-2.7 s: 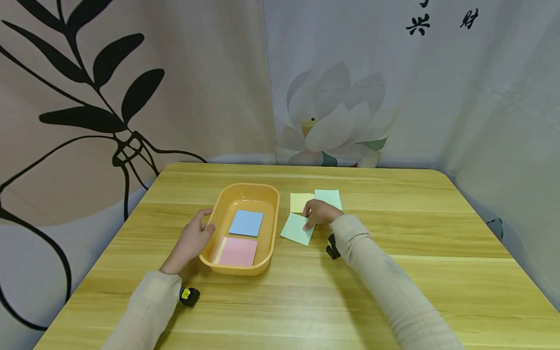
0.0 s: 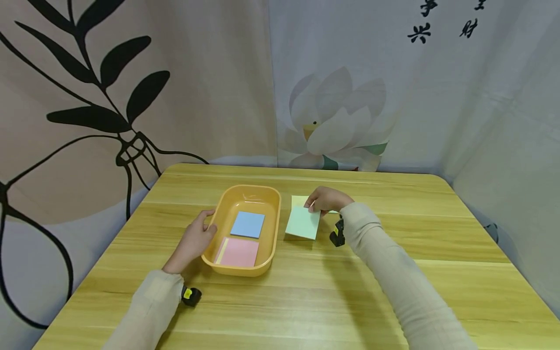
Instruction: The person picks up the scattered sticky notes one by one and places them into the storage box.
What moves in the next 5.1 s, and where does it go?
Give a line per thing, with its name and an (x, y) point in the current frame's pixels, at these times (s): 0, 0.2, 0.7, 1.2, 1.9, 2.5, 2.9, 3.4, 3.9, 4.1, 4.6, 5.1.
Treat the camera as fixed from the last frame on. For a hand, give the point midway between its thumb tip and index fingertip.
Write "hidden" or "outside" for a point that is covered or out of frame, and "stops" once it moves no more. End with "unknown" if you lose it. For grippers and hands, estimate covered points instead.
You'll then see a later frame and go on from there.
light green sticky note pad: (303, 223) (302, 221) (297, 214) (298, 209) (282, 202) (264, 205) (251, 215) (244, 220) stops
right hand: (301, 209) (301, 207) (296, 200) (297, 195) (282, 189) (264, 192) (251, 200) (244, 206) (243, 209) stops

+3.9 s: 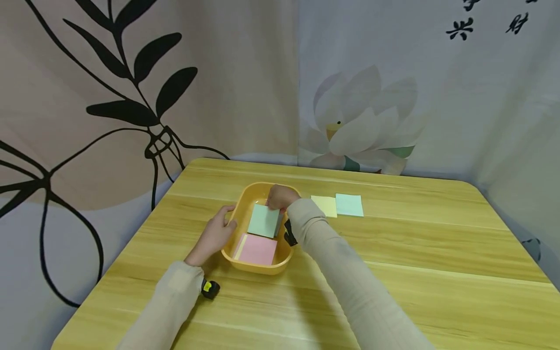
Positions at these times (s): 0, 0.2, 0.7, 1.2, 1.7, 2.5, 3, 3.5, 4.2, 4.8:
right hand: (263, 207) (263, 207) (263, 207) (265, 210) (263, 211) (268, 204) (296, 191) (320, 192) (342, 197) (346, 195)

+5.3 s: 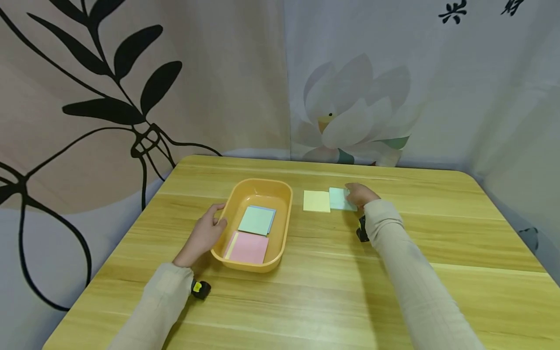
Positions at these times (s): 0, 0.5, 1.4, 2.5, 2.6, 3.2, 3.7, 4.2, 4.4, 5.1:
light green sticky note pad: (342, 199) (343, 199) (343, 205) (345, 206) (345, 206) (349, 204) (338, 195) (313, 191) (301, 194) (270, 203)
right hand: (340, 190) (341, 193) (342, 199) (347, 197) (348, 195) (350, 190) (340, 182) (317, 180) (305, 182) (272, 189)

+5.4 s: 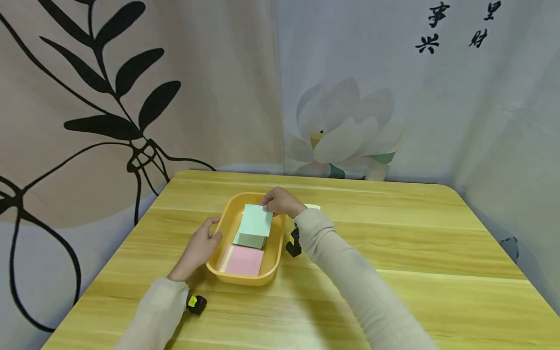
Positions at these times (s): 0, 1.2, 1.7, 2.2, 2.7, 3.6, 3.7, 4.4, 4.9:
light green sticky note pad: (255, 221) (251, 232) stops
right hand: (257, 207) (254, 219) (257, 220) (259, 221) (257, 217) (265, 198) (271, 196) (303, 202) (308, 204)

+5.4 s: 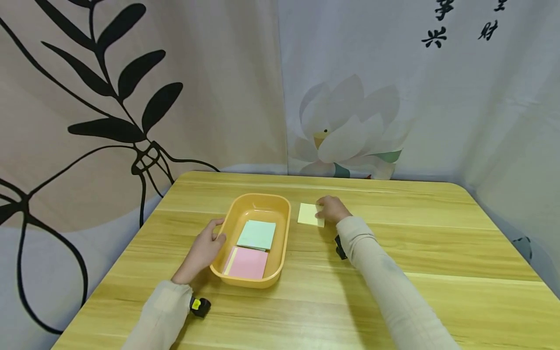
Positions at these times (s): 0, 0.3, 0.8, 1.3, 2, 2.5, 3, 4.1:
yellow sticky note pad: (312, 215) (311, 219) (312, 223) (312, 223) (314, 218) (307, 208) (293, 207) (255, 221)
right hand: (311, 209) (311, 212) (313, 218) (314, 215) (320, 208) (313, 198) (299, 195) (265, 210)

